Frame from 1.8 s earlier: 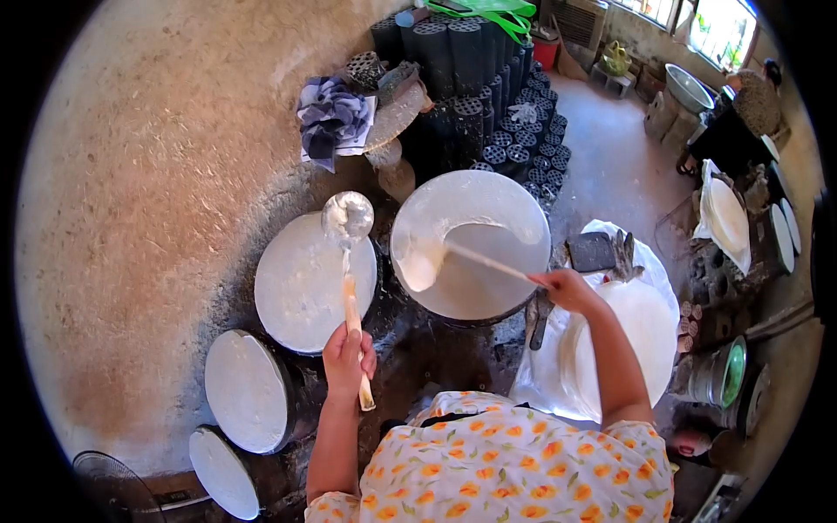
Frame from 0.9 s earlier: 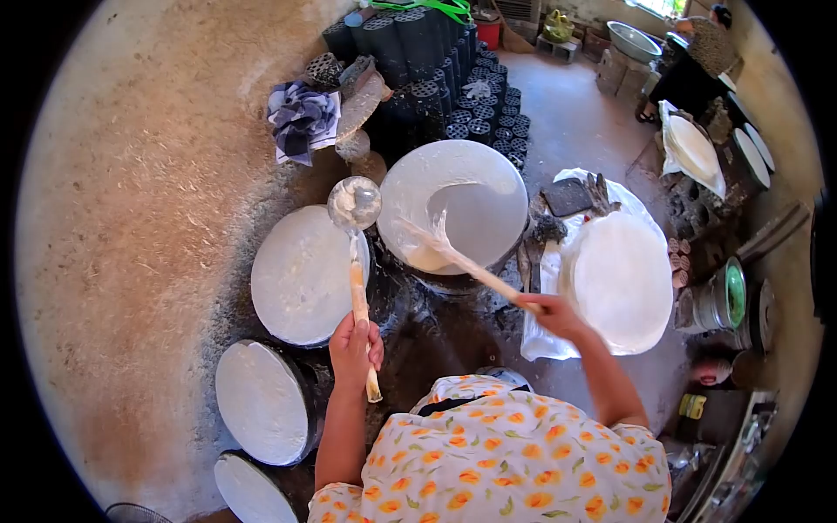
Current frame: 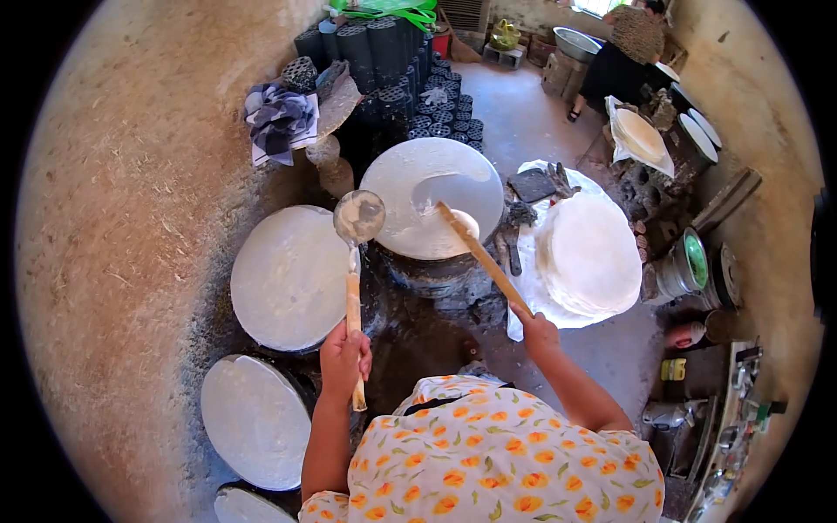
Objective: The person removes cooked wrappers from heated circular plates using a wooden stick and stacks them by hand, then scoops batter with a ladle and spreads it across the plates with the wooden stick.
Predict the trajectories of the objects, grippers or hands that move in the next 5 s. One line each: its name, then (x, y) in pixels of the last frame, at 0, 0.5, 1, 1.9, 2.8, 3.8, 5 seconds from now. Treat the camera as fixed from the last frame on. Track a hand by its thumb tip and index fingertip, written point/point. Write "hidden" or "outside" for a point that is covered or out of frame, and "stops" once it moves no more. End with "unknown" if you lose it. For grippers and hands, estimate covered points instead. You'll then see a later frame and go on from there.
metal ladle with wooden handle: (353, 293) (351, 268) (357, 266) (361, 269) (377, 270) (376, 286) outside
long flat wooden stick: (487, 261) (485, 270) (497, 239) (498, 199) (475, 186) (422, 204) (318, 378)
left hand: (357, 329)/(363, 341) (351, 312)/(365, 303) (366, 306)/(372, 295) (372, 312)/(378, 299) (383, 304)/(386, 315) (373, 314)/(385, 307) outside
right hand: (525, 329)/(511, 306) (534, 330)/(519, 312) (541, 289)/(526, 276) (525, 258)/(515, 233) (508, 236)/(497, 212) (501, 275)/(478, 249) (407, 360)/(373, 363)

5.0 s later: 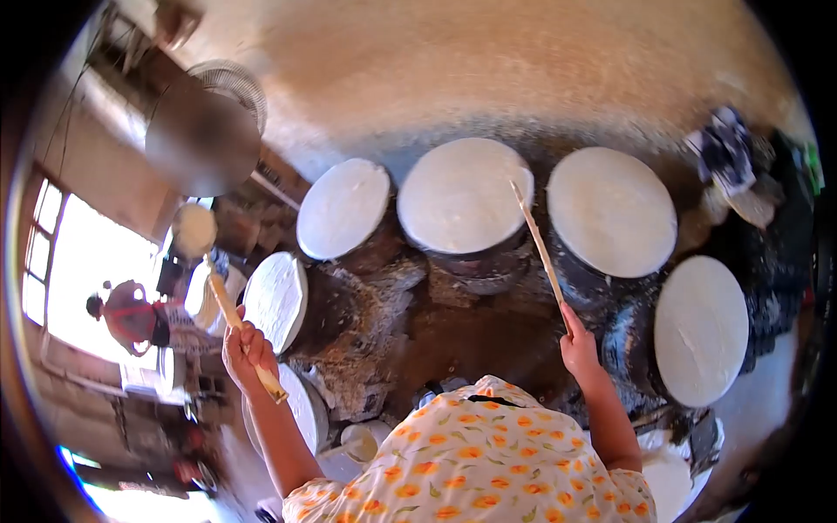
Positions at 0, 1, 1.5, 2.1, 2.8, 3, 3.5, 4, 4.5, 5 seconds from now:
metal ladle with wooden handle: (225, 301) (305, 412) (305, 412) (305, 412) (305, 412) (305, 412) (305, 412) (304, 412) (286, 457) (288, 411)
long flat wooden stick: (541, 251) (346, 293) (397, 299) (576, 420) outside outside (598, 429) (344, 319) (292, 317) (295, 309)
thin round white wrapper: (273, 302) (258, 307) (221, 295) (422, 410) (630, 507) (632, 506) (632, 506) hidden hidden hidden
left hand: (231, 327)/(242, 308) (284, 343)/(274, 334) (222, 317)/(223, 319) (398, 402)/(396, 404) (631, 473)/(629, 474) (604, 470)/(604, 471) (386, 430)/(382, 418) (309, 400)/(322, 398) (283, 461)/(284, 462) (294, 419)/(298, 420)
right hand: (569, 335)/(565, 303) (379, 332)/(367, 305) (416, 362)/(412, 327) (530, 476)/(559, 458) outside outside (556, 486)/(575, 467) (371, 381)/(364, 351) (318, 354)/(308, 334) (322, 343)/(313, 324)

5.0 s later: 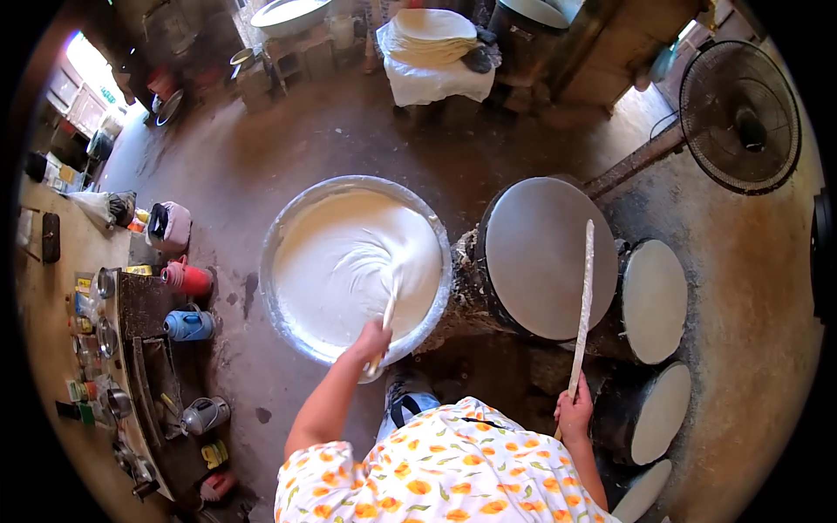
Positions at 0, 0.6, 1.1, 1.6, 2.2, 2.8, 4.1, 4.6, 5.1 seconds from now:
metal ladle with wooden handle: (390, 309) (340, 259) (339, 317) (321, 275) (289, 329) (571, 263) (558, 241) (533, 239) (534, 236)
long flat wooden stick: (582, 327) (590, 329) (565, 317) (557, 297) (507, 273) (591, 290) (591, 277) (582, 274) (594, 269)
left hand: (389, 330)/(389, 336) (350, 265)/(350, 271) (333, 326)/(345, 327) (309, 305)/(335, 293) (289, 364)/(305, 353) (570, 305)/(567, 307) (545, 271)/(549, 263) (520, 271)/(526, 263) (514, 266)/(525, 258)
right hand: (564, 397)/(578, 369) (567, 403)/(581, 376) (551, 393)/(563, 365) (551, 381)/(560, 352) (540, 358)/(542, 332) (583, 380)/(595, 353) (583, 314)/(591, 287) (569, 322)/(577, 295) (584, 330)/(588, 302)

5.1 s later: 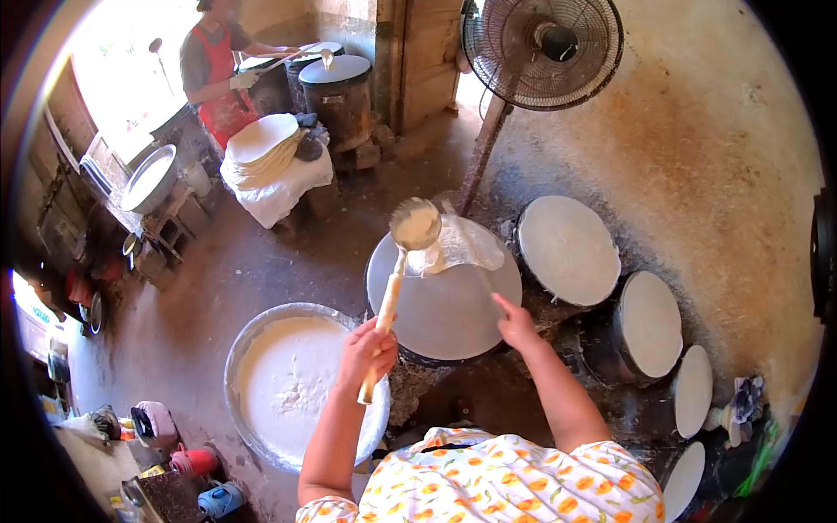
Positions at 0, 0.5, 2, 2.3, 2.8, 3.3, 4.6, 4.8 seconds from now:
metal ladle with wooden handle: (391, 294) (393, 299) (384, 371) (389, 387) (402, 390) (370, 401) (366, 396) (371, 386)
long flat wooden stick: (481, 272) (468, 276) (458, 276) (467, 302) (483, 299) (450, 354) (511, 342) (501, 346)
left hand: (387, 330)/(396, 316) (391, 337)/(400, 326) (404, 407)/(402, 390) (408, 422)/(406, 406) (418, 424)/(419, 408) (376, 437)/(382, 423) (371, 434)/(376, 420) (377, 427)/(382, 412)
right hand: (506, 325)/(495, 301) (493, 316)/(480, 292) (512, 300)/(489, 285) (539, 312)/(515, 304) (532, 325)/(511, 310) (499, 403)/(487, 388) (539, 400)/(527, 384) (529, 394)/(516, 379)

